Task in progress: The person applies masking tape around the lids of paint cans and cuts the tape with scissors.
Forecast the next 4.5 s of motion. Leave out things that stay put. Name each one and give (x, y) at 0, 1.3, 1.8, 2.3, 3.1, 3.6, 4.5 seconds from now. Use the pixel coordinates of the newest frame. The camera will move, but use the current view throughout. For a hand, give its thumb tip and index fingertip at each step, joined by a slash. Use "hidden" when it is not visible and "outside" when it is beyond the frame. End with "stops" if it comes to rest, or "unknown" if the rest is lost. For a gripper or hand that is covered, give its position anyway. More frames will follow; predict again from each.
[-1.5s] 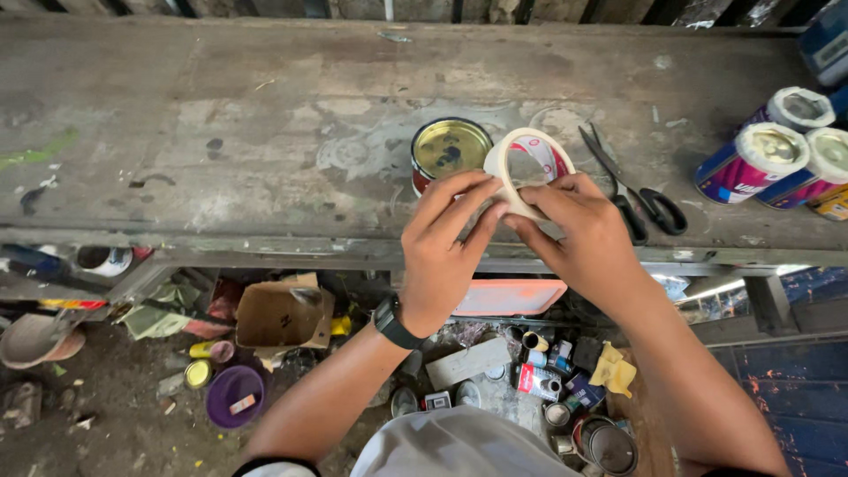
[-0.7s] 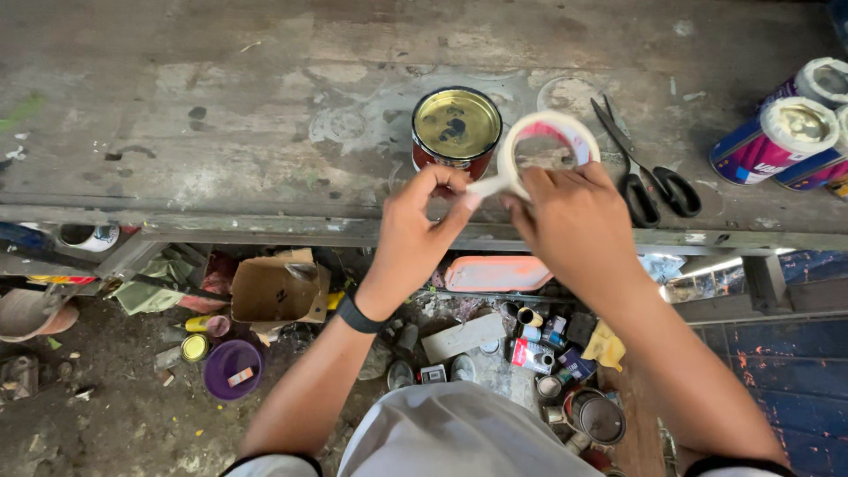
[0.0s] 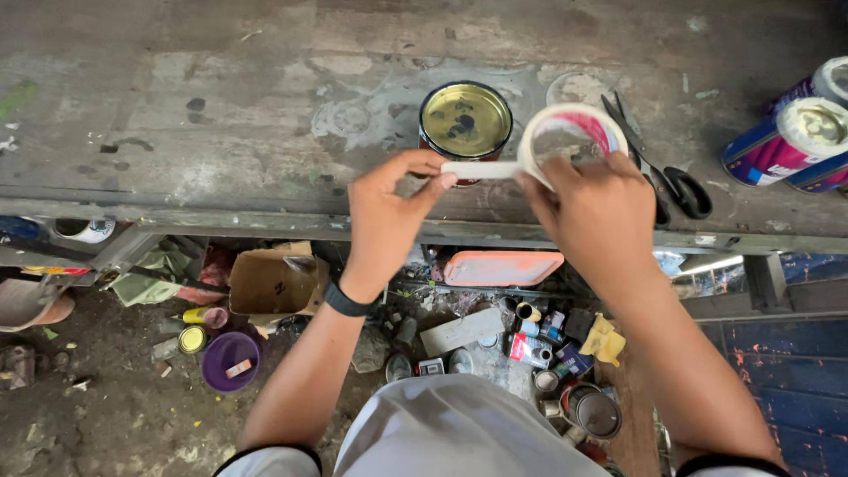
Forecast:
masking tape roll: (571, 147) (563, 137) (558, 126) (551, 135) (553, 129) (529, 124) (520, 124)
red paint can with gold lid: (465, 130) (470, 131) (459, 138) (456, 137) (449, 147) (441, 148) (433, 148)
left hand: (452, 178)/(445, 162) (479, 185)/(462, 43) (451, 187)/(454, 48) (442, 189)/(450, 45) (434, 195)/(461, 46) (421, 191)/(469, 64) (408, 191)/(464, 73)
right hand: (522, 184)/(554, 183) (509, 167)/(536, 175) (509, 163)/(539, 164) (502, 162)/(526, 156) (504, 175)/(528, 154) (486, 166)/(516, 149) (479, 166)/(510, 151)

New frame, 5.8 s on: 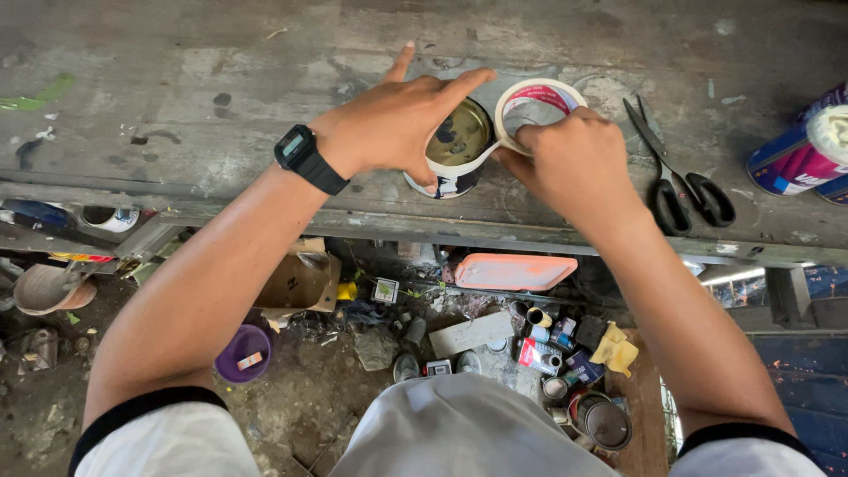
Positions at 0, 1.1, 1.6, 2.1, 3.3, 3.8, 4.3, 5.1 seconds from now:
masking tape roll: (541, 118) (542, 114) (539, 130) (534, 103) (534, 110) (536, 113) (542, 122) (558, 138)
red paint can with gold lid: (453, 142) (458, 144) (457, 146) (452, 147) (442, 136) (444, 131) (449, 123) (467, 105)
left hand: (422, 188)/(482, 71) (440, 191)/(490, 64) (462, 195)/(491, 58) (434, 194)/(499, 67) (442, 190)/(401, 44) (478, 173)/(365, 72) (449, 168)/(400, 36) (479, 162)/(416, 17)
right hand: (501, 159)/(534, 149) (501, 158)/(535, 142) (518, 179)/(528, 146) (501, 148)/(534, 132) (502, 151)/(523, 138) (511, 155)/(531, 143) (494, 148)/(526, 141) (561, 185)/(599, 141)

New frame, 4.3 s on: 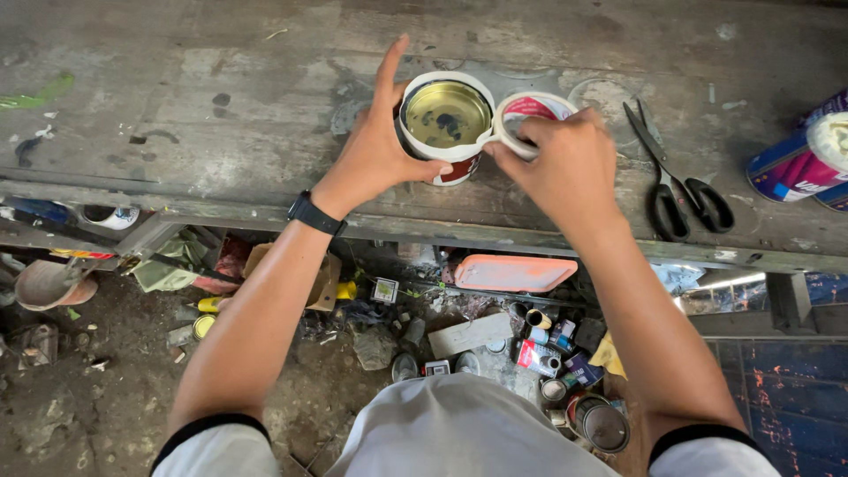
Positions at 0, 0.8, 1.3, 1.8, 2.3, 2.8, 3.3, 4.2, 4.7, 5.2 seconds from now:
masking tape roll: (537, 127) (540, 153) (532, 157) (527, 154) (524, 158) (550, 157) stops
red paint can with gold lid: (447, 125) (464, 106) (459, 114) (463, 108) (465, 112) (426, 125) (423, 132) (432, 132) (451, 147) (455, 144)
black-handled scissors: (673, 179) (673, 179) (700, 180) (674, 149) (599, 133) (619, 135) (609, 138) stops
left hand: (447, 169)/(398, 37) (476, 163)/(414, 20) (477, 171)/(405, 34) (482, 172)/(407, 37) (484, 176)/(409, 43) (453, 174)/(357, 51) (439, 185)/(363, 59) (442, 183)/(383, 58) (444, 198)/(404, 69) (452, 200)/(404, 70)
right hand: (491, 150)/(523, 143) (557, 188)/(595, 144) (703, 230)/(747, 202) (767, 193)/(762, 101) (685, 166)/(664, 81) (669, 182)/(678, 138) (605, 181)/(634, 144) (455, 177)/(456, 156) (483, 148)/(486, 136) (470, 193)/(467, 178)

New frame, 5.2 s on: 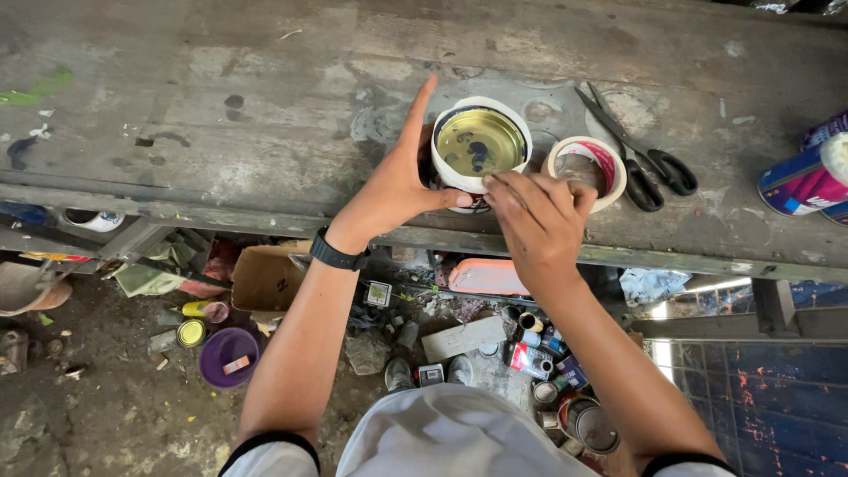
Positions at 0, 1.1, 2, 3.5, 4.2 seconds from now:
red paint can with gold lid: (480, 150) (470, 141) (468, 133) stops
left hand: (474, 205)/(430, 74) (461, 211)/(471, 181) (467, 205)/(478, 168) stops
right hand: (493, 198)/(493, 183) (497, 196)/(497, 175) (499, 189)/(501, 171) (495, 179)/(493, 154) (496, 183)/(499, 161)

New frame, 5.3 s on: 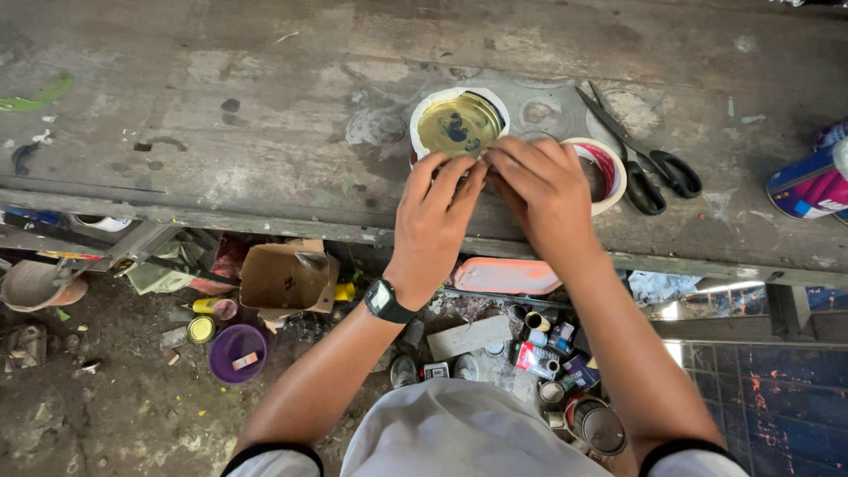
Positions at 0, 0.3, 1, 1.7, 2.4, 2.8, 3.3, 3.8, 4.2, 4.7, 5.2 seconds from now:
red paint can with gold lid: (458, 135) (466, 132) (476, 136) (495, 138) (491, 134) (501, 132) (496, 134) (530, 122) (696, 91) outside outside
left hand: (474, 191)/(478, 163) (467, 180)/(472, 149) (484, 190)/(490, 160) (498, 201)/(501, 166) (492, 177)/(490, 150) (501, 201)/(513, 165) (514, 178)/(509, 152) (496, 179)/(468, 79) (582, 157)/outside outside outside
right hand: (491, 182)/(490, 155) (486, 179)/(483, 148) (501, 176)/(504, 154) (516, 192)/(523, 175) (511, 177)/(510, 153) (528, 185)/(534, 167) (521, 178)/(521, 150) (515, 181)/(564, 59) (596, 169)/(657, 8) outside outside

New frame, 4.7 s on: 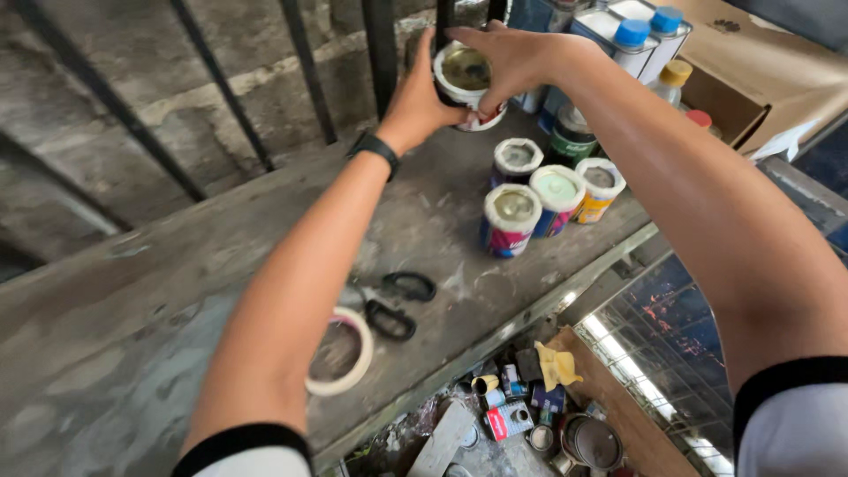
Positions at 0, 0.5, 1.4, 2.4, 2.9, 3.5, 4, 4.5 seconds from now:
red paint can with gold lid: (470, 80) (524, 108) (520, 94) stops
left hand: (473, 115)/(427, 20) (521, 134)/(501, 54) (327, 287)/(284, 225) outside unknown
right hand: (483, 121)/(448, 28) (538, 138)/(516, 71) (371, 265)/(366, 241) outside unknown

